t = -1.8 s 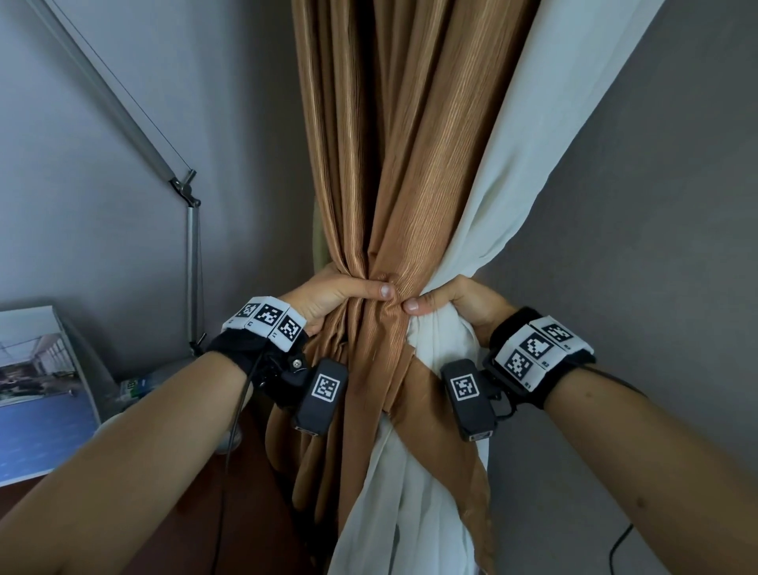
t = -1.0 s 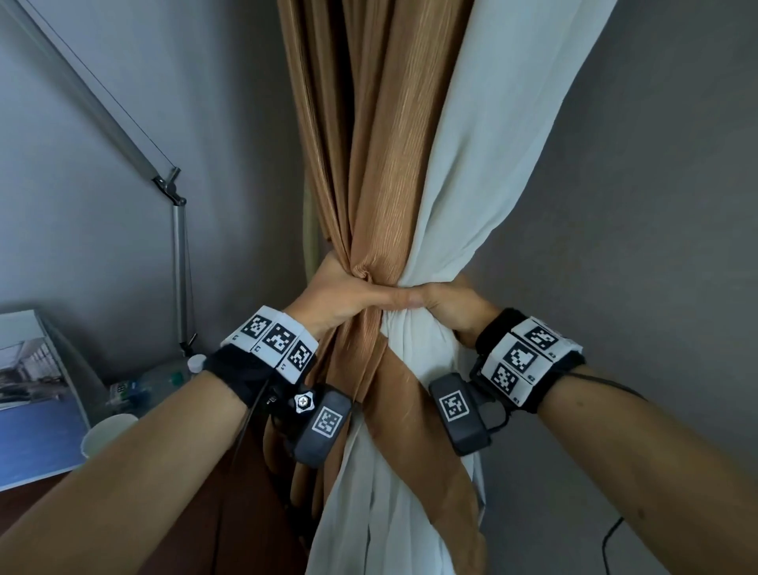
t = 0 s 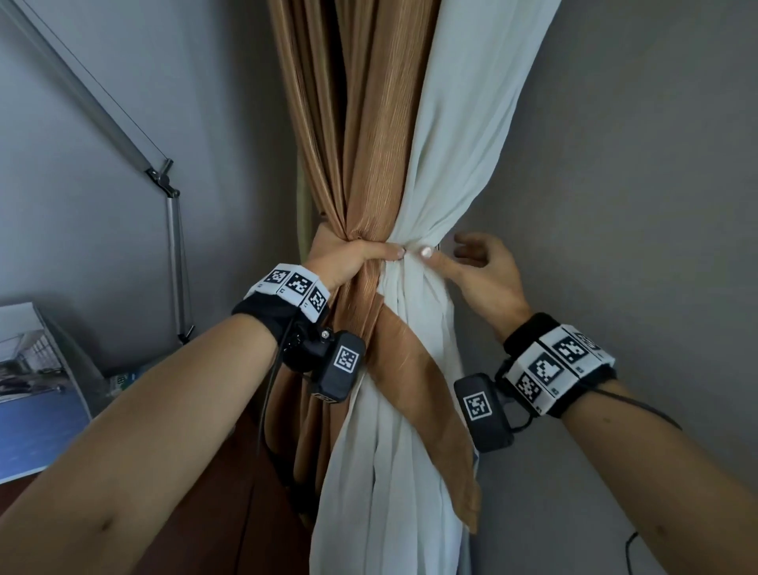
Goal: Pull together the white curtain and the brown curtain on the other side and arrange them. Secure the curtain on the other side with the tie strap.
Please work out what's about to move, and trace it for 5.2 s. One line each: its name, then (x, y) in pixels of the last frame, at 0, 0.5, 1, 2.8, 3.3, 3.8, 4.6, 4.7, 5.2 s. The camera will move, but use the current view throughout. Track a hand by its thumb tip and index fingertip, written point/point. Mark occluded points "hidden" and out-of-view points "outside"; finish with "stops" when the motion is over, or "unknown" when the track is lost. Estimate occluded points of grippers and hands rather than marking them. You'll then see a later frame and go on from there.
gathered brown and white curtains: (385, 231) (374, 228) (355, 227) hidden hidden (367, 222) (370, 241) (372, 244) (366, 248)
brown fabric tie strap: (420, 397) (410, 392) (409, 329) hidden hidden (379, 308) (362, 317) stops
left hand: (409, 252)/(377, 222) (400, 248)/(363, 217) (370, 245)/(334, 212) unknown
right hand: (425, 246)/(452, 234) (375, 351)/(398, 348) (430, 325)/(439, 327) unknown

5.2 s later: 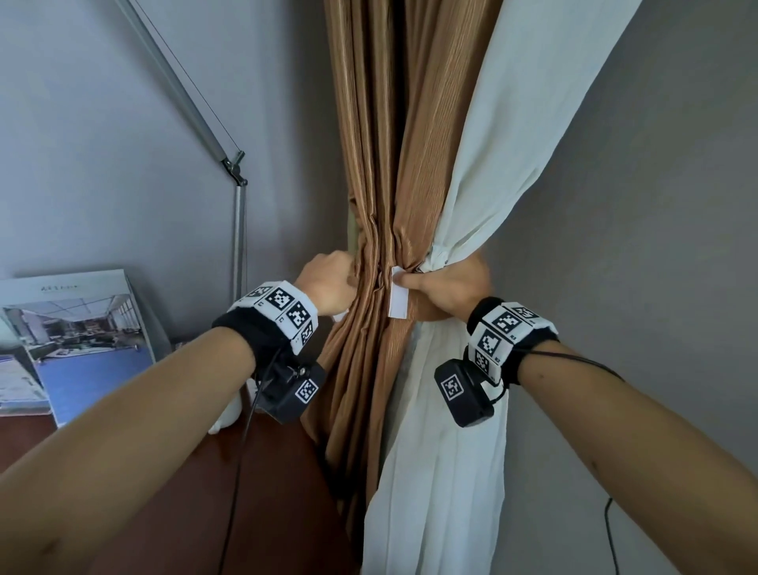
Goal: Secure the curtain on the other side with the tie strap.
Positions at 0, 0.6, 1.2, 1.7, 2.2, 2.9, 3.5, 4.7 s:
brown fabric tie strap: (417, 301) (431, 304) (412, 302) (403, 291) stops
left hand: (343, 278)/(349, 286) (392, 274)/(382, 279) (382, 262)/(381, 281) (369, 278)/(370, 266) (374, 255)/(373, 279) (382, 268)/(379, 277) (384, 276)/(381, 277) (390, 261)/(387, 271)
right hand: (383, 268)/(426, 251) (400, 283)/(420, 251) (377, 269)/(431, 240) (374, 254)/(435, 237) (378, 254)/(431, 237) (378, 256)/(452, 234) (378, 256)/(430, 241) (381, 267)/(442, 244)

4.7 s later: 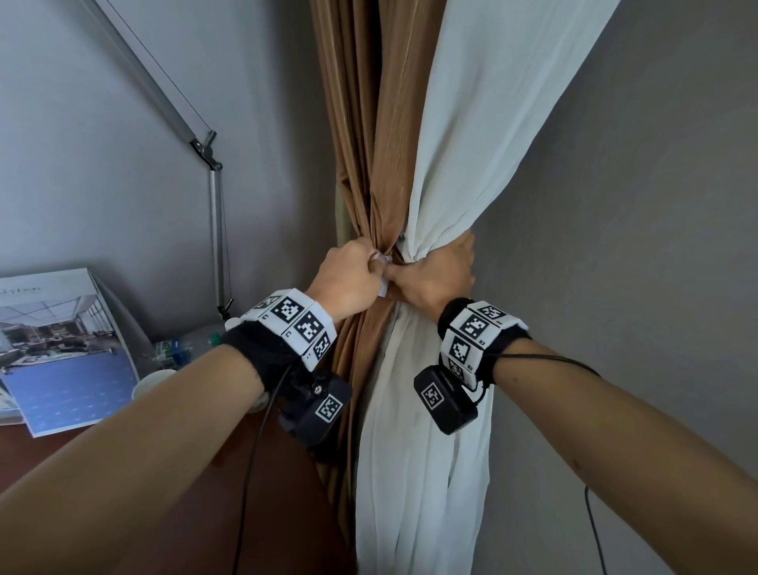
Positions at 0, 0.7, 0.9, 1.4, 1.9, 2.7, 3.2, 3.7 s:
brown fabric tie strap: (397, 285) (412, 287) (408, 286) (403, 270) (399, 264) (390, 262) (404, 268) (398, 277)
left hand: (380, 253)/(376, 264) (397, 272)/(395, 273) (389, 258)/(386, 264) (390, 283)/(387, 268) (371, 289)/(378, 279) (360, 281)/(364, 290) (394, 282)/(388, 291) (382, 276)/(359, 245)
right hand: (370, 260)/(436, 230) (377, 249)/(405, 228) (374, 261)/(399, 242) (401, 239)/(416, 234) (392, 284)/(408, 257) (383, 268)/(424, 239) (384, 287)/(411, 246) (373, 252)/(396, 233)

